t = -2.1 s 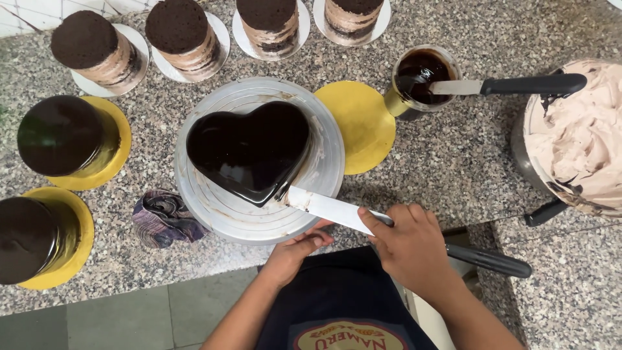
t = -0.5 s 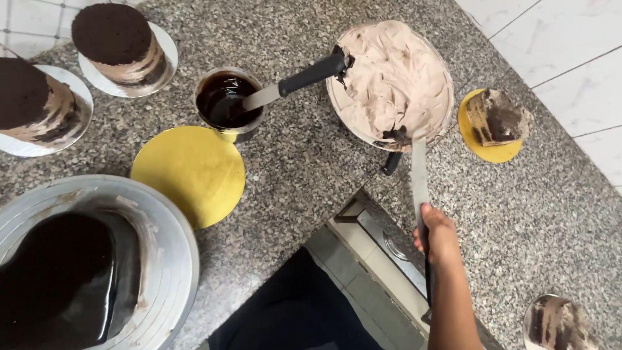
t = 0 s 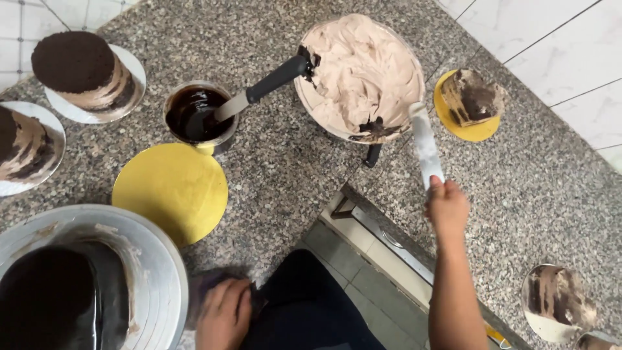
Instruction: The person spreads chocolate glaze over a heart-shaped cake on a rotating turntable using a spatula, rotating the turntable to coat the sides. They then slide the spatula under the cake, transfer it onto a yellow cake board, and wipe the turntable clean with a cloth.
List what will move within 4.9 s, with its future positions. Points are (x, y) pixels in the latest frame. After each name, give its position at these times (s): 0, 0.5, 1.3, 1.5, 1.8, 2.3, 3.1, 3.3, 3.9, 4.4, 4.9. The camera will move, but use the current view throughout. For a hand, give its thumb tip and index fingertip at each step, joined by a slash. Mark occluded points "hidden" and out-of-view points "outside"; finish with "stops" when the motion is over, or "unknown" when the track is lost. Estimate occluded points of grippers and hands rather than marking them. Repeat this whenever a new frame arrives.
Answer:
long metal spatula with black handle: (432, 180) (430, 176) (438, 192) (440, 183) (443, 203) (444, 199) (495, 107) (470, 121) (446, 206) (386, 231) (416, 207)
dark purple cloth: (219, 289) (235, 293) (233, 296) (234, 295) (232, 293) (235, 294) (231, 298) (234, 298) (232, 293) (231, 291) (227, 290)
left hand: (245, 294)/(242, 283) (223, 284)/(213, 274) (221, 285)/(212, 277) (221, 285)/(212, 276) (220, 285)/(212, 276) (218, 286)/(210, 277) (215, 286)/(206, 277) (216, 287)/(206, 277) (216, 283)/(208, 273) (216, 281)/(205, 270) (214, 280)/(200, 269)
right hand: (435, 183)/(432, 195) (428, 179)/(429, 194) (423, 179)/(432, 195) (422, 175)/(419, 163) (442, 204)/(427, 184) (442, 197)/(434, 203) (461, 131)/(468, 131) (426, 132)/(436, 131) (440, 207)/(435, 220) (390, 232)/(391, 244) (420, 203)/(427, 185)

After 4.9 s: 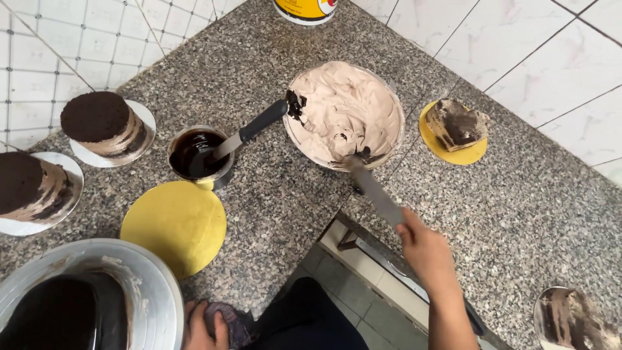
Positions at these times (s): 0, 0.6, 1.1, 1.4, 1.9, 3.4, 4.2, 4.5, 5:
long metal spatula with black handle: (403, 226) (402, 231) (344, 271) (311, 277) (289, 309) outside (291, 309) (303, 296) (322, 280)
dark purple cloth: (230, 322) (210, 325) outside outside outside outside outside outside (203, 236)
left hand: (219, 315)/(204, 304) (205, 322)/(163, 312) outside outside outside outside outside outside (218, 250)/(193, 234)
right hand: (406, 221)/(411, 204) (404, 247)/(396, 217) (364, 281)/(349, 268) (332, 284)/(315, 272) (312, 310)/(290, 301) outside (304, 313)/(304, 318) (326, 313)/(320, 299) (324, 292)/(330, 282)

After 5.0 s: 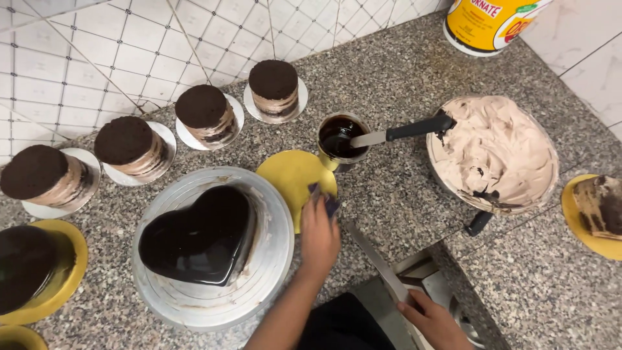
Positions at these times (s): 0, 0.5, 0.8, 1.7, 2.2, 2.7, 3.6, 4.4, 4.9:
long metal spatula with black handle: (400, 294) (412, 277) (385, 227) (352, 198) (363, 213) (412, 274) outside (415, 332) (369, 326)
round yellow cake board: (294, 185) (321, 207) (317, 213) (317, 211) (328, 222) (362, 257) outside outside (161, 344)
dark purple cloth: (326, 201) (364, 227) (356, 236) (310, 254) (293, 281) (277, 308) stops
cup of chocolate glaze: (343, 140) (356, 148) stops
small chocolate-coated spatula with black handle: (397, 133) (403, 117) stops
left hand: (333, 218)/(320, 195) (361, 251)/(366, 233) (355, 263)/(357, 242) (313, 278)/(309, 256) (294, 297)/(270, 279) outside/(286, 339) outside outside outside
right hand: (400, 305)/(406, 300) (408, 288)/(418, 294) (377, 234)/(392, 215) (342, 212)/(359, 185) (354, 226)/(369, 197) (392, 280)/(398, 279) outside (411, 349)/(404, 327) (372, 345)/(366, 335)

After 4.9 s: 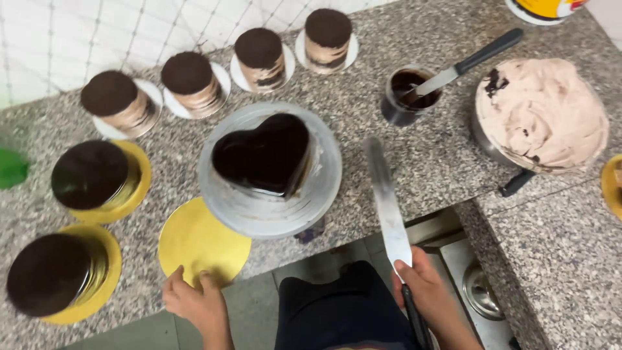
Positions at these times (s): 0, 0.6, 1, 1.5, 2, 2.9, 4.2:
long metal spatula with black handle: (398, 248) (368, 221) (352, 217) (340, 229) (329, 220) (334, 208) (330, 203)
round yellow cake board: (204, 243) (198, 246) (198, 246) (198, 246) (198, 246) (198, 246) (211, 259)
round silver cake turntable: (270, 170) (267, 173) (264, 173) (263, 175) (262, 172) (257, 166) (257, 166)
left hand: (203, 275)/(177, 270) (253, 243)/(261, 241) (259, 245)/(264, 240) (255, 243)/(261, 238) (243, 235)/(250, 233) (234, 239)/(239, 230) (201, 293)/(193, 294)
right hand: (399, 262)/(393, 256) (368, 221)/(365, 233) (351, 221)/(354, 235) (337, 228)/(341, 241) (320, 214)/(320, 225) (324, 203)/(329, 217) (324, 202)/(333, 215)

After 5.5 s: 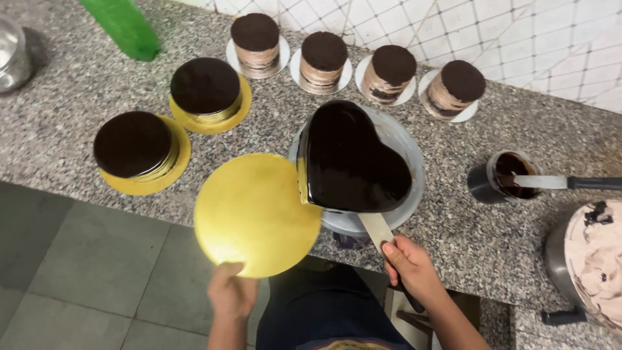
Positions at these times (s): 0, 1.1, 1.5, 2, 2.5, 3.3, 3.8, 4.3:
long metal spatula with black handle: (385, 243) (360, 261) (358, 264) (362, 267) (377, 277) (373, 276) (367, 271) (377, 280)
glazed heart-shaped chocolate cake: (350, 163) (319, 188) (313, 193) (316, 197) (354, 216) (343, 209) (326, 202) (358, 212)
round yellow cake board: (258, 215) (304, 197) (309, 200) (313, 200) (325, 213) (324, 211) (321, 205) (338, 210)
left hand: (237, 263)/(242, 231) (285, 246)/(294, 215) (285, 249)/(294, 218) (283, 250)/(292, 219) (316, 272)/(323, 248) (307, 265)/(314, 239) (291, 258)/(296, 224) (315, 261)/(322, 242)
right hand: (386, 244)/(387, 260) (361, 261)/(366, 277) (360, 265)/(361, 280) (363, 269)/(368, 285) (377, 269)/(371, 276) (376, 277)/(376, 293) (369, 274)/(372, 293) (377, 276)/(375, 288)

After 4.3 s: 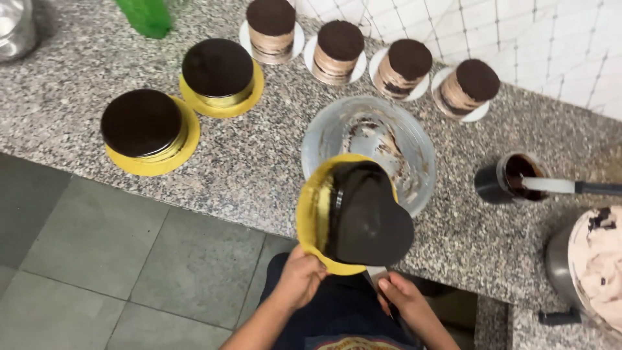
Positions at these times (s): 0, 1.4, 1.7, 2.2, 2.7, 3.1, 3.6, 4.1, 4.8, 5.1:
long metal spatula with black handle: (381, 284) (410, 262) (454, 337) outside outside outside outside outside (448, 261) (444, 239)
glazed heart-shaped chocolate cake: (364, 216) (323, 150) (312, 142) (418, 278) outside outside outside outside outside hidden
round yellow cake board: (345, 214) (324, 172) (313, 159) (411, 271) outside outside outside stops
round silver cake turntable: (368, 160) (368, 160) (368, 160) (368, 160) (368, 160) (368, 160) (368, 160) (368, 160) (354, 152) (354, 146)
left hand: (320, 265)/(327, 245) (290, 201)/(304, 175) (282, 197)/(295, 168) (360, 301)/(379, 268) outside outside outside (384, 210)/(384, 215) (300, 122)/(310, 128) (301, 159)/(311, 164)
right hand: (382, 280)/(379, 292) (389, 256)/(373, 215) outside/(461, 339) outside outside outside outside outside (452, 261)/(454, 253) (448, 243)/(450, 240)

